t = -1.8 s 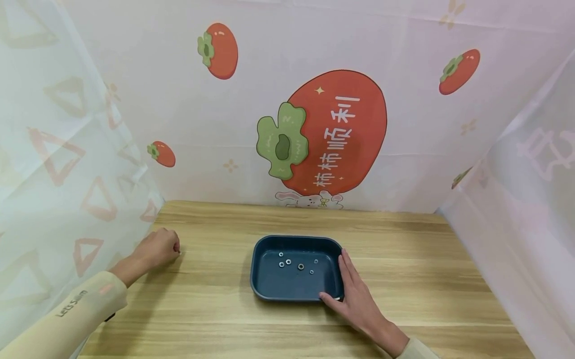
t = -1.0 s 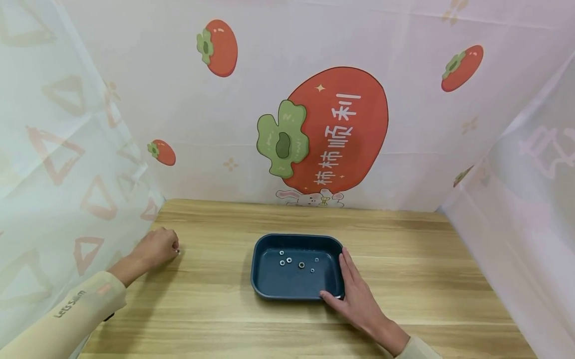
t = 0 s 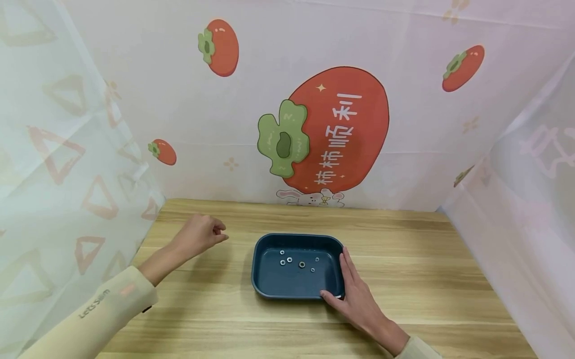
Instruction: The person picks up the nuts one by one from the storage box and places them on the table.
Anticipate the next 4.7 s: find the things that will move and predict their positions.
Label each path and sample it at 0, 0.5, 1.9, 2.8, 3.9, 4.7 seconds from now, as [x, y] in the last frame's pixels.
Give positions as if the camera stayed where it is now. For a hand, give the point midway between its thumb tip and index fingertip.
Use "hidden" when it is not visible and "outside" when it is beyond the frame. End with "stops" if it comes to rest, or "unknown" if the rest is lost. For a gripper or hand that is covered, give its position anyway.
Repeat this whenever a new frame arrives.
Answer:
left hand: [221, 235] [247, 236] [276, 259] [277, 262] [279, 261] [285, 260]

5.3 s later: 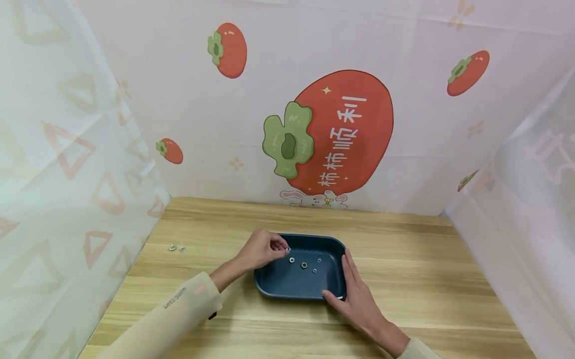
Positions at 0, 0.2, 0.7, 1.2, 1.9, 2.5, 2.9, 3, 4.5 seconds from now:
silver hex nut: [288, 249] [286, 250] [279, 244] [264, 240] [238, 241] [219, 240] [205, 241] [202, 241] [187, 247]
left hand: [283, 253] [282, 254] [275, 247] [260, 243] [233, 243] [214, 244] [200, 245] [197, 246] [181, 251]

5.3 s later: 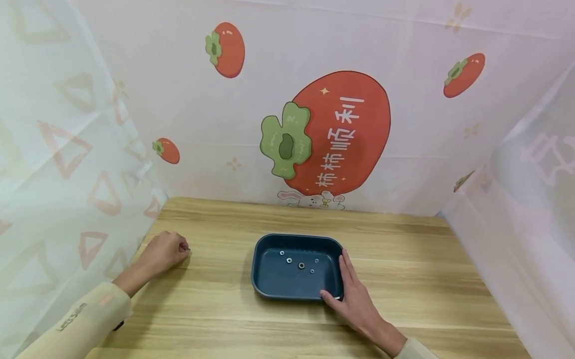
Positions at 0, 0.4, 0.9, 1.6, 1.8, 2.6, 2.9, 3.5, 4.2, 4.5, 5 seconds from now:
left hand: [181, 253] [180, 254] [181, 255] [182, 253] [183, 250] [207, 240] [225, 237] [257, 239] [271, 250] [273, 252] [276, 250]

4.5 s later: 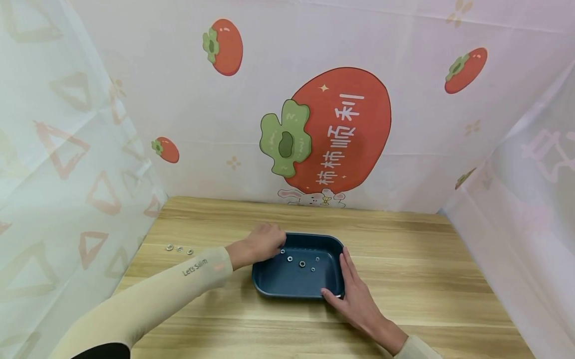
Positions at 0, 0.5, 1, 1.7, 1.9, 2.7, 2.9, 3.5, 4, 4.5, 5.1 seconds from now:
silver hex nut: [282, 251] [282, 251] [283, 253] [283, 255] [283, 255] [284, 256] [285, 255] [288, 247] [285, 240] [279, 238] [265, 237]
left hand: [273, 251] [276, 249] [278, 249] [278, 251] [278, 252] [277, 256] [275, 256] [283, 250] [280, 244] [276, 242] [259, 240]

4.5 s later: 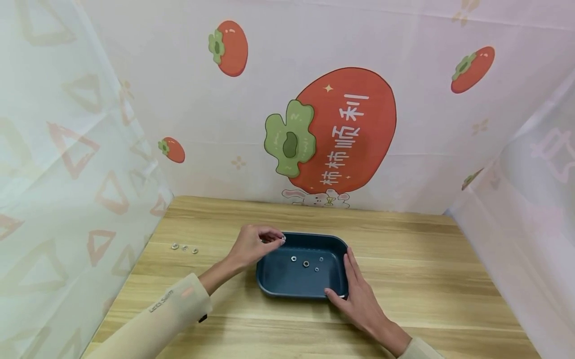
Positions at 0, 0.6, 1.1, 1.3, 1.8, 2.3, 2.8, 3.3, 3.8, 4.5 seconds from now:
silver hex nut: [283, 237] [269, 236] [253, 235] [247, 235] [230, 234] [218, 232] [205, 234] [200, 235] [200, 243] [204, 252]
left hand: [280, 242] [263, 239] [248, 237] [242, 237] [225, 237] [212, 235] [200, 237] [194, 240] [195, 246] [198, 255]

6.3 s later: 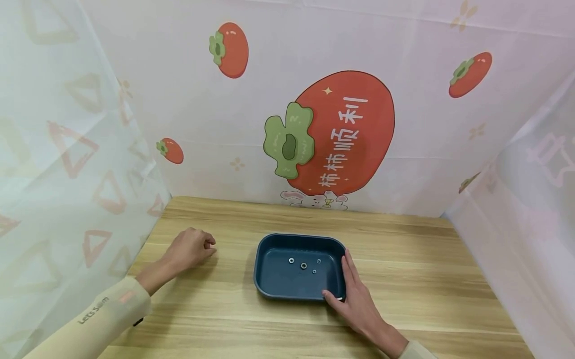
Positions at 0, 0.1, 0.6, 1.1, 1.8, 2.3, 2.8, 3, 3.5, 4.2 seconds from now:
left hand: [208, 248] [212, 247] [233, 244] [256, 242] [279, 249] [281, 256] [287, 255] [289, 255] stops

